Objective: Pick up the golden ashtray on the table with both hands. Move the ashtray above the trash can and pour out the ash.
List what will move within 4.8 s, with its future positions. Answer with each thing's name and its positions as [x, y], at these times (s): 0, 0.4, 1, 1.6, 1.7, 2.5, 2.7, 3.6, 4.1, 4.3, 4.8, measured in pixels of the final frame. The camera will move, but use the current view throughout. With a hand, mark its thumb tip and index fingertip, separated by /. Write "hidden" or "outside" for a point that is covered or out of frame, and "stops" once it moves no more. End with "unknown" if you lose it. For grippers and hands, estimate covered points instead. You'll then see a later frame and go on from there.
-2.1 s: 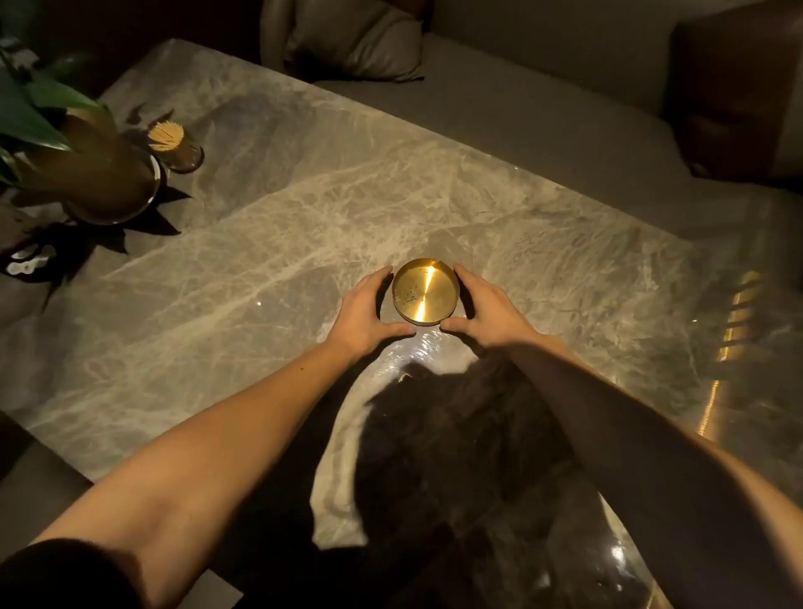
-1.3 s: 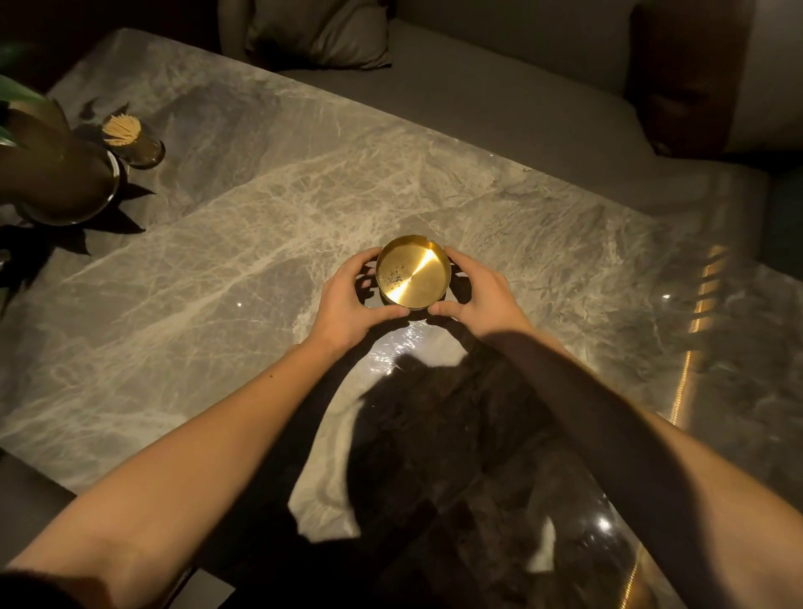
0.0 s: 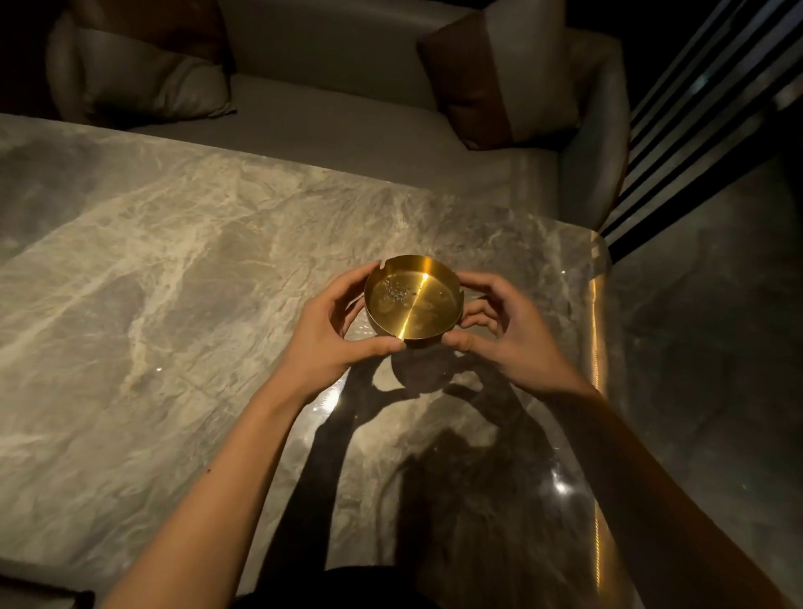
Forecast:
round golden ashtray: [414, 299] [412, 290] [605, 358] [737, 425] [734, 431] [666, 443] [634, 444] [566, 435] [563, 431] [558, 430] [554, 432]
left hand: [404, 349]/[381, 268] [400, 340]/[388, 264] [613, 412]/[575, 333] [726, 465]/[700, 393] [717, 467]/[696, 398] [671, 462]/[661, 433] [636, 464]/[626, 439] [569, 433]/[556, 432] [567, 426]/[550, 429] [556, 422]/[537, 425] [545, 423]/[538, 428]
right hand: [444, 343]/[454, 277] [427, 341]/[452, 274] [634, 405]/[644, 346] [756, 464]/[766, 419] [754, 467]/[764, 426] [677, 460]/[668, 438] [647, 460]/[638, 444] [578, 434]/[574, 435] [574, 433]/[569, 433] [571, 432]/[564, 431] [568, 439]/[564, 431]

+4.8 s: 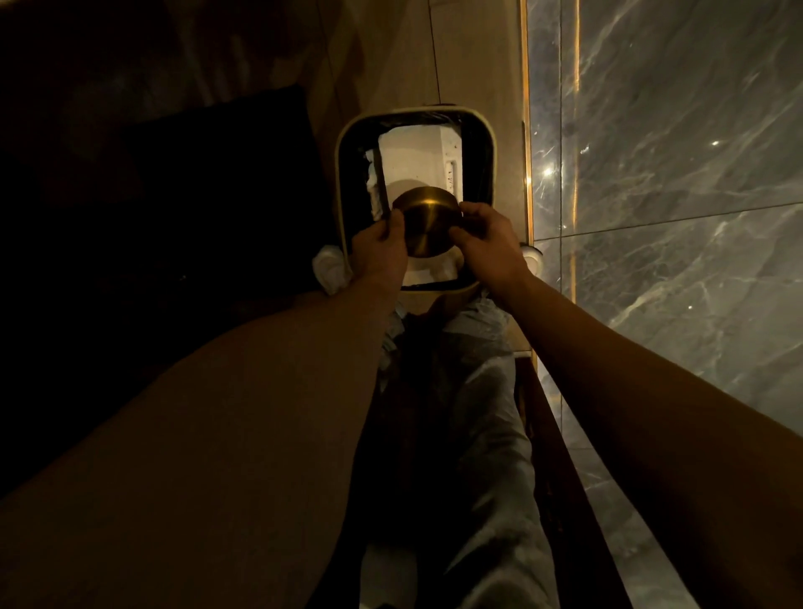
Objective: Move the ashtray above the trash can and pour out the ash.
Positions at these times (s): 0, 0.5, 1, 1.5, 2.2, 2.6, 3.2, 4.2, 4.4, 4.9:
round golden ashtray: [427, 221] [430, 218] [443, 216] [433, 218] [432, 228] [435, 229] [434, 224] [432, 231] [431, 229] [445, 210]
left hand: [398, 213]/[399, 221] [447, 259]/[392, 192] [457, 261]/[409, 184] [452, 261]/[405, 182] [461, 268]/[420, 202] [466, 272]/[424, 206] [454, 269]/[416, 193] [456, 273]/[420, 206] [456, 269]/[423, 205] [460, 257]/[418, 174]
right hand: [454, 231]/[454, 208] [460, 220]/[450, 202] [463, 213]/[461, 191] [451, 216]/[458, 178] [441, 247]/[424, 195] [447, 237]/[442, 179] [439, 247]/[432, 195] [427, 235]/[423, 180] [431, 224]/[430, 169] [479, 208]/[479, 186]

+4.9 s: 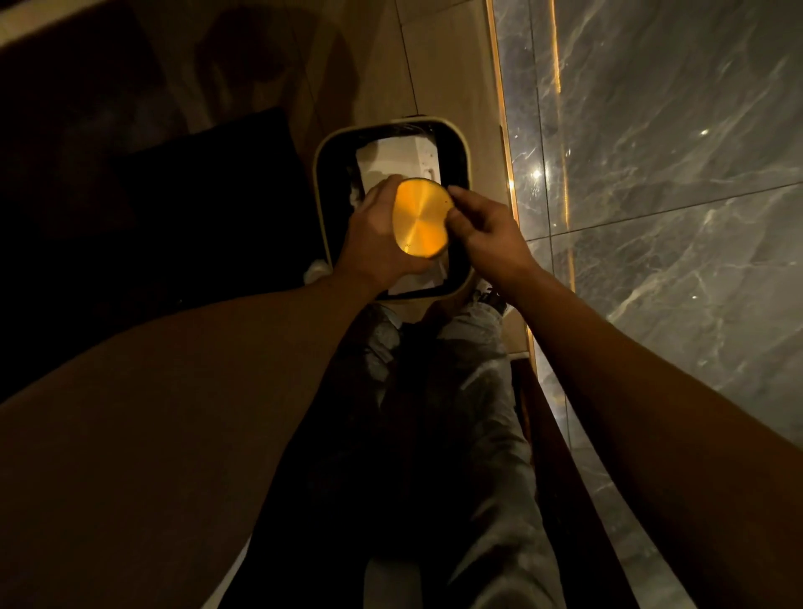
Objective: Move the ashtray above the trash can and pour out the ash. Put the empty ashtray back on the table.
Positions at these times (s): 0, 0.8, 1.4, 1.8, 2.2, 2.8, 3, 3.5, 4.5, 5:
round golden ashtray: [422, 217] [471, 209] hidden hidden hidden hidden hidden hidden hidden outside
left hand: [439, 262]/[394, 185] [435, 161]/[446, 179] unknown
right hand: [455, 214]/[453, 191] [521, 178]/[512, 177] unknown

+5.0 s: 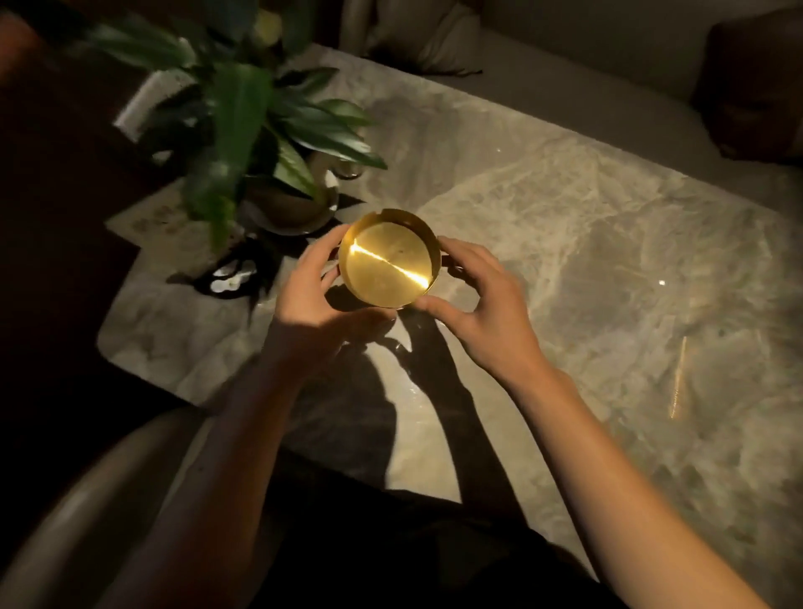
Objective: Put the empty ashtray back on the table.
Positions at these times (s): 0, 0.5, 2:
round golden ashtray: [390, 259] [230, 309] [193, 329]
left hand: [398, 316]/[356, 229] [244, 363]/[197, 291] [203, 370]/[163, 315]
right hand: [414, 300]/[435, 240] [251, 342]/[264, 281] [216, 353]/[226, 317]

